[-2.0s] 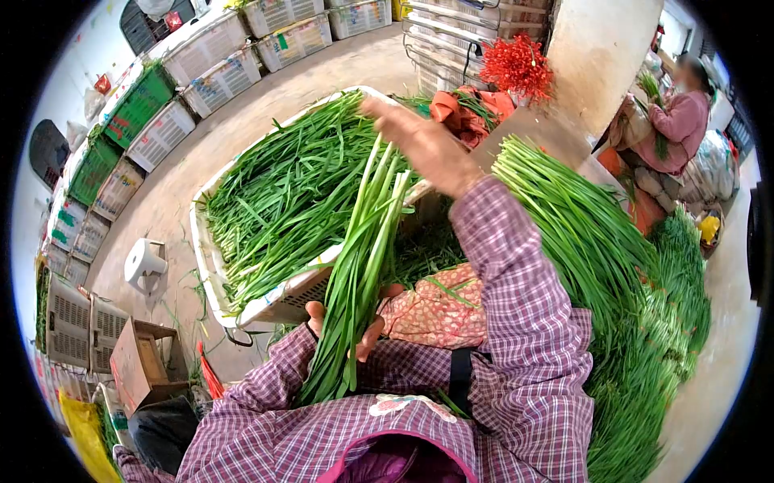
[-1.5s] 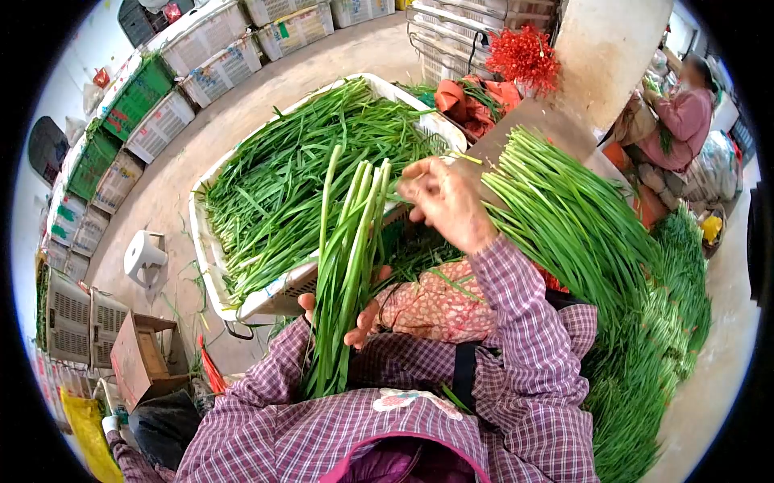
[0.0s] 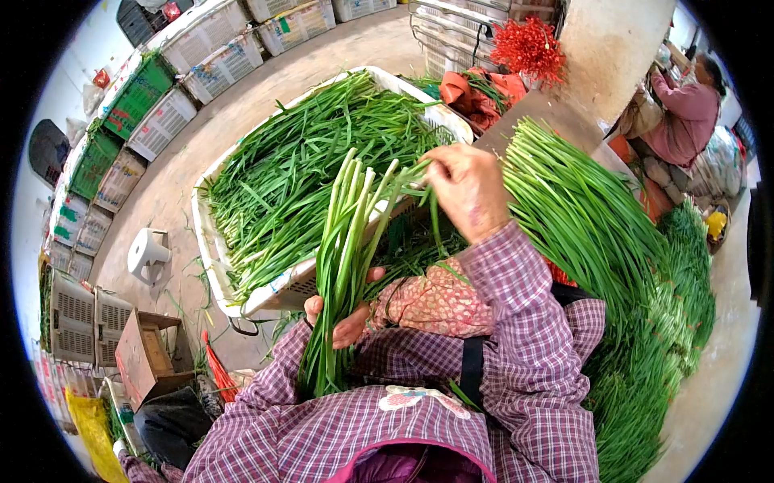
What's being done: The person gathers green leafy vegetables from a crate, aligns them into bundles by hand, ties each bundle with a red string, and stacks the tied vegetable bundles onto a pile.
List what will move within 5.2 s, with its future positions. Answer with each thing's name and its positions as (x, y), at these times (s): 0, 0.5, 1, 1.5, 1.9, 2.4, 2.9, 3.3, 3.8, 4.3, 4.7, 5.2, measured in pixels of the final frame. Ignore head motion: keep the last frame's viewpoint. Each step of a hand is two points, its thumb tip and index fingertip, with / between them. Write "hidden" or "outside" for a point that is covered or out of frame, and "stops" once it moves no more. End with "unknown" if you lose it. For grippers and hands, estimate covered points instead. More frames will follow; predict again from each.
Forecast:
small bunch of green chives: (342, 266) (340, 262) (378, 234) (400, 214) (403, 244) (398, 256) (391, 257) (385, 255) (388, 253) (383, 253) (342, 253) (384, 254)
left hand: (313, 302)/(381, 269) (306, 297)/(383, 267) (327, 240)/(373, 218) (407, 219)/(433, 203) (393, 250)/(436, 228) (389, 240)/(434, 225) (369, 228)/(412, 218) (363, 229)/(409, 208) (373, 234)/(415, 223) (385, 251)/(398, 234) (343, 243)/(364, 238) (384, 262)/(403, 235)
right hand: (430, 164)/(429, 159) (390, 199)/(401, 170) (380, 114)/(367, 113) (365, 76)/(392, 46) (403, 133)/(422, 86) (431, 202)/(437, 182) (427, 208)/(432, 203) (476, 150)/(458, 149) (418, 188)/(424, 176) (471, 115)/(473, 112) (528, 132)/(531, 126) (369, 121)/(369, 91)

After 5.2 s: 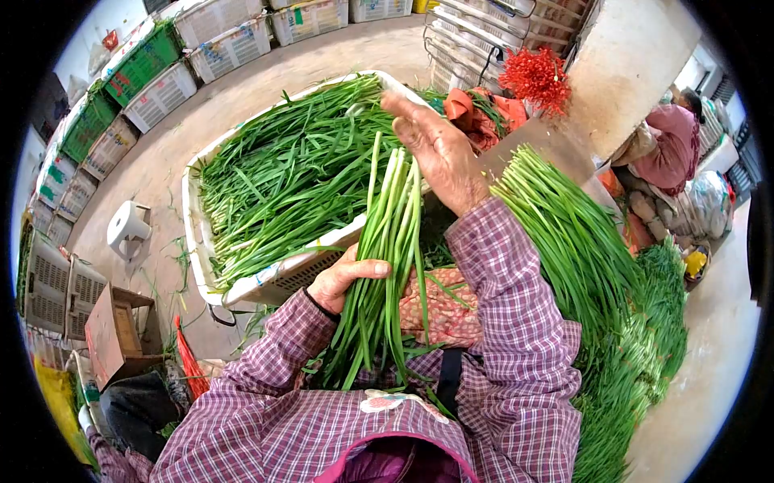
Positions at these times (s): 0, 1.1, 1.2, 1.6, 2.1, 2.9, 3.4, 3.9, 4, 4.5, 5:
small bunch of green chives: (382, 260) (388, 274) (370, 245) (299, 140) (287, 112) (311, 83) (649, 108) (577, 209) (575, 205) hidden hidden
large bundle of green chives: (566, 229) (566, 229) (566, 229) (566, 229) (566, 229) (566, 229) (566, 229) (566, 229) (566, 229) (622, 203) (626, 207)
left hand: (384, 267)/(401, 243) (412, 242)/(423, 211) (396, 202)/(408, 188) (212, 39)/(215, 49) (195, 31)/(201, 39) (228, 0)/(238, 13) unknown
right hand: (394, 129)/(393, 98) (395, 142)/(384, 145) (402, 136)/(401, 104) (400, 231)/(405, 199) (458, 145)/(457, 134) (383, 237)/(394, 127) (623, 115)/(673, 66) (583, 244)/(596, 197) (569, 239)/(580, 194) (556, 241)/(575, 202) (550, 256)/(567, 206)

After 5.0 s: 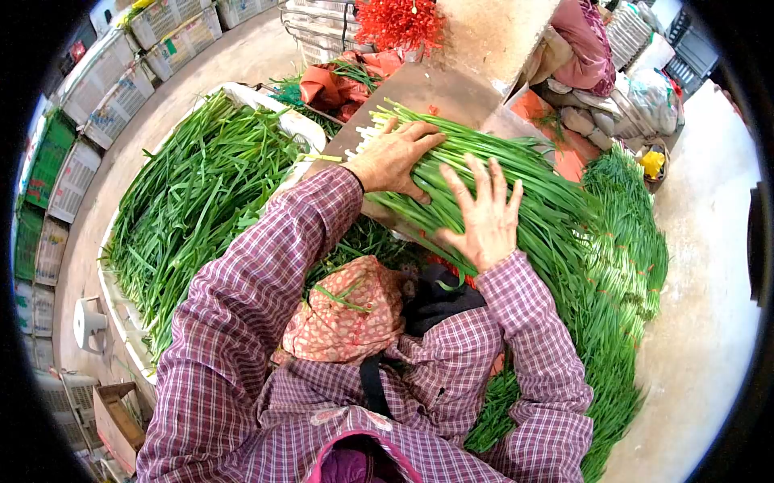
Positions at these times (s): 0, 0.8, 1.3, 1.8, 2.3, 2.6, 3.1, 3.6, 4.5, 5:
large bundle of green chives: (478, 181) (489, 184) (499, 192) (493, 182) (502, 180) (503, 182) (501, 183) (502, 176) (483, 171) (486, 172)
red string: hidden (426, 227) (435, 216) (445, 205) (457, 171) (454, 160) (453, 161) (458, 161) (451, 176) (451, 177)
left hand: (423, 199)/(446, 136) (431, 201)/(478, 139) (440, 195)/(476, 138) (443, 194)/(471, 138) (437, 210)/(472, 141) (452, 205)/(468, 139) (454, 192)/(470, 138) (458, 200)/(460, 128) (368, 164)/(361, 162) (371, 154)/(368, 160)
right hand: (445, 232)/(443, 167) (460, 212)/(469, 167) (428, 236)/(422, 227) (458, 197)/(454, 194) (472, 153)/(467, 154) (467, 148)/(466, 141) (457, 163)/(463, 156) (467, 151)/(471, 146) (464, 160)/(469, 151) (463, 162)/(469, 151)

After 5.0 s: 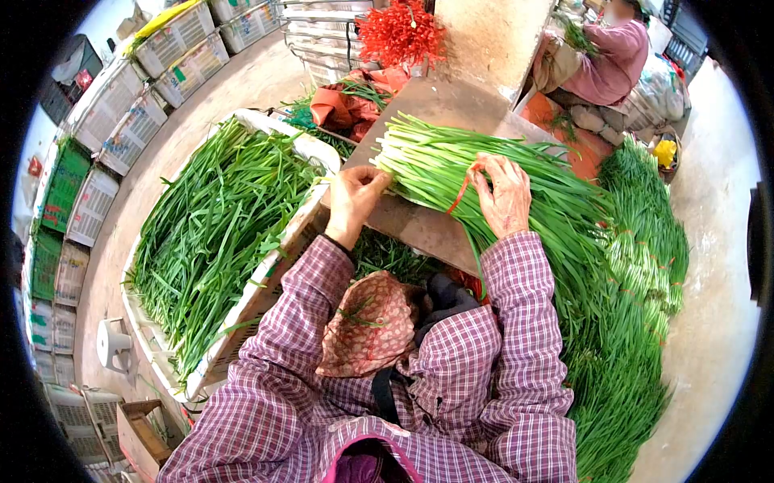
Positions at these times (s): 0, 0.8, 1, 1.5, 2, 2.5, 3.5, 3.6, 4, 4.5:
left hand: (384, 174)/(382, 180) (401, 187)/(390, 185) (393, 188)/(389, 188) (342, 282)/(336, 256) (318, 294)/(310, 289) (430, 152)/(428, 133) (305, 98)/(308, 109) (286, 159)/(293, 168) (444, 117)/(445, 105) (457, 144)/(451, 143)
right hand: (474, 175)/(479, 164) (473, 174)/(479, 164) (473, 174)/(479, 165) (472, 176)/(478, 165) (475, 178)/(480, 167) (475, 180)/(479, 170) (471, 178)/(474, 170) (472, 178)/(474, 169) (472, 180)/(474, 171) (472, 185)/(475, 179)

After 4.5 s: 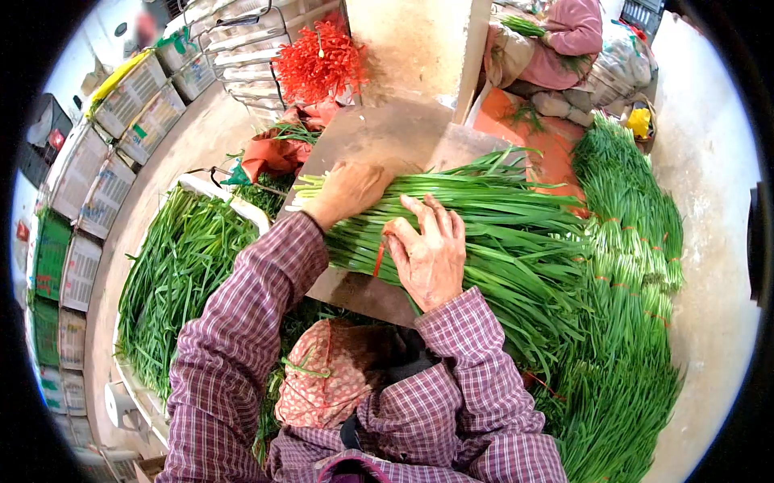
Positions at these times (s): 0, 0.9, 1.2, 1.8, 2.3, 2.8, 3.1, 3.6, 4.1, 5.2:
large bundle of green chives: (435, 229) (431, 244) (434, 244) (435, 246) (428, 245) (433, 244) (432, 243) (436, 246) (440, 248) (440, 267)
red string: (381, 254) (377, 277) (376, 278) (374, 276) (374, 276) (377, 278) (377, 278) (378, 277) (377, 278) (389, 291)
left hand: (383, 182)/(379, 181) (345, 138)/(348, 130) (369, 154)/(364, 151) (349, 149)/(352, 149) (227, 216)/(233, 203) (373, 174)/(362, 175) (372, 183)/(366, 178) (375, 187)/(360, 186) (381, 190)/(364, 174) (390, 199)/(385, 196)
right hand: (393, 238)/(395, 231) (387, 263)/(387, 251) (387, 263)/(386, 252) (386, 261)/(388, 250) (386, 261)/(386, 248) (390, 261)/(392, 251) (388, 263)/(390, 249) (389, 262)/(393, 250) (390, 261)/(392, 247) (396, 281)/(400, 277)

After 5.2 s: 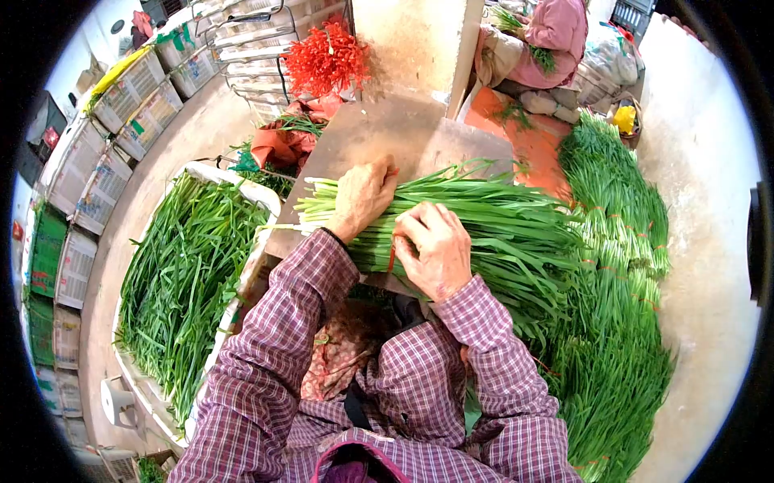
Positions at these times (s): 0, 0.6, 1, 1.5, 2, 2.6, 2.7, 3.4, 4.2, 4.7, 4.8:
large bundle of green chives: (438, 229) (457, 272) (461, 278) (457, 282) (452, 283) (449, 278) stops
red string: (393, 251) (415, 289) (425, 293) (422, 289) (422, 288) (423, 286) (423, 286) (423, 282) (422, 287) hidden hidden
left hand: (393, 174)/(388, 172) (411, 243)/(405, 239) (423, 247)/(418, 240) (410, 269)/(413, 262) (409, 275)/(413, 269) (407, 289)/(415, 273) (408, 291)/(415, 273) (419, 303)/(417, 274) (417, 302)/(417, 276) unknown
right hand: (401, 238)/(405, 234) (422, 292)/(428, 287) (431, 275)/(436, 275) (429, 281)/(433, 281) (428, 283)/(434, 284) (429, 285)/(435, 286) (429, 284)/(435, 285) (431, 289)/(438, 283) (428, 300)/(429, 293) (424, 289)/(434, 280) (423, 288)/(431, 281)

